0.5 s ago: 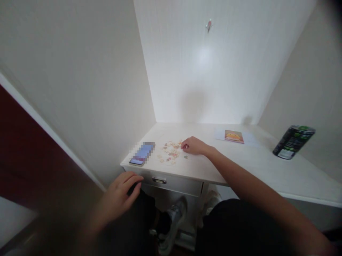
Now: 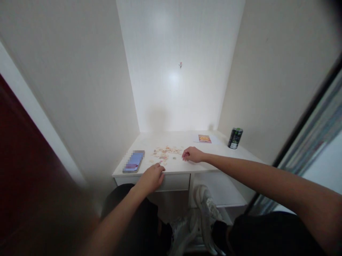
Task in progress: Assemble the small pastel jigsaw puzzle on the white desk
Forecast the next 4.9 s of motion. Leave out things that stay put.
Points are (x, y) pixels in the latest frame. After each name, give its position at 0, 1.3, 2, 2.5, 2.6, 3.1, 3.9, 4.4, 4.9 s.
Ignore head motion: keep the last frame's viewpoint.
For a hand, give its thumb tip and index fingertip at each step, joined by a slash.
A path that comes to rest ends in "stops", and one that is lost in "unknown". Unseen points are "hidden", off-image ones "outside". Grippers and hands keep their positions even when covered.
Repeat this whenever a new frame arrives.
yellow and pink puzzle piece with black dot: (162, 166) (174, 159) stops
left hand: (162, 174)/(165, 173) (175, 156)/(176, 158) (177, 148)/(179, 147) (178, 146)/(181, 147) (179, 145)/(181, 147) (175, 145)/(177, 145) stops
right hand: (183, 159)/(183, 157) (185, 151)/(184, 153) (182, 149)/(180, 149) (185, 145)/(183, 146) (185, 145)/(183, 143) (185, 143)/(183, 145) (182, 149)/(180, 150) stops

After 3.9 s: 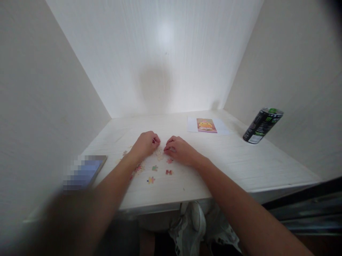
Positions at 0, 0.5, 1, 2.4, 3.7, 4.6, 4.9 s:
left hand: (157, 143)/(159, 143) (157, 147)/(160, 147) (158, 147)/(159, 146) (153, 147)/(156, 147) (151, 147)/(152, 149) (153, 149)/(156, 149) (148, 151)/(150, 150)
right hand: (167, 151)/(164, 153) (168, 150)/(166, 150) (169, 147)/(167, 150) (161, 153)/(162, 150) (161, 158)/(162, 158) (154, 156)/(156, 156) (156, 155)/(159, 155)

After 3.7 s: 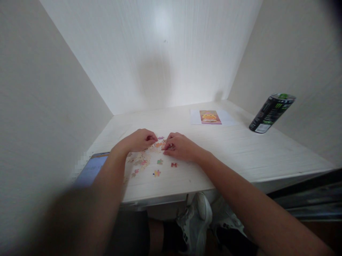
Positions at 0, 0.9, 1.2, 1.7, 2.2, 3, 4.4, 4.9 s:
left hand: (155, 141)/(156, 144) (156, 143)/(160, 143) (152, 145)/(153, 144) (155, 145)/(154, 145) (154, 154)/(154, 147) (152, 154)/(152, 148) (144, 137)/(143, 138) (148, 137)/(146, 137)
right hand: (165, 152)/(166, 152) (158, 150)/(160, 150) (160, 149)/(163, 148) (169, 135)/(169, 136) (170, 134)/(170, 136) (173, 132)/(173, 135) stops

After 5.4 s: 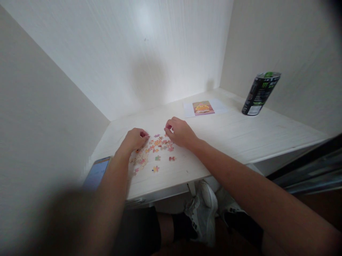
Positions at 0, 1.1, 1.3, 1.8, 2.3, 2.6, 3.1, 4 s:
left hand: (147, 137)/(148, 138) (149, 139)/(147, 135) (147, 140)/(148, 135) (149, 144)/(146, 142) (142, 138)/(141, 137) (146, 137)/(145, 139) (146, 145)/(147, 147) (117, 176)/(123, 169)
right hand: (167, 128)/(167, 130) (167, 128)/(167, 130) (167, 128)/(167, 130) (168, 127)/(168, 129) (168, 127)/(168, 130) (168, 127)/(169, 129) (170, 129)/(171, 129) (169, 145)/(171, 141)

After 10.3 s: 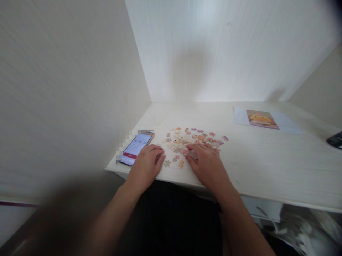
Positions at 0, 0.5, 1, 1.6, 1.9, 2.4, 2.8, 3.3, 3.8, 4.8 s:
left hand: (165, 156)/(166, 155) (162, 153)/(164, 152) (161, 155)/(163, 156) (170, 147)/(173, 148) (169, 147)/(170, 151) (170, 147)/(167, 152) (168, 145)/(169, 146) (166, 143)/(167, 141) (162, 141)/(163, 139) (174, 145)/(174, 146)
right hand: (188, 154)/(187, 149) (189, 152)/(186, 152) (193, 152)/(191, 154) (194, 150)/(188, 146) (190, 143)/(187, 146) (189, 143)/(187, 143) (189, 145)/(186, 148) (188, 145)/(186, 145) (197, 142)/(189, 141) (194, 142)/(191, 142)

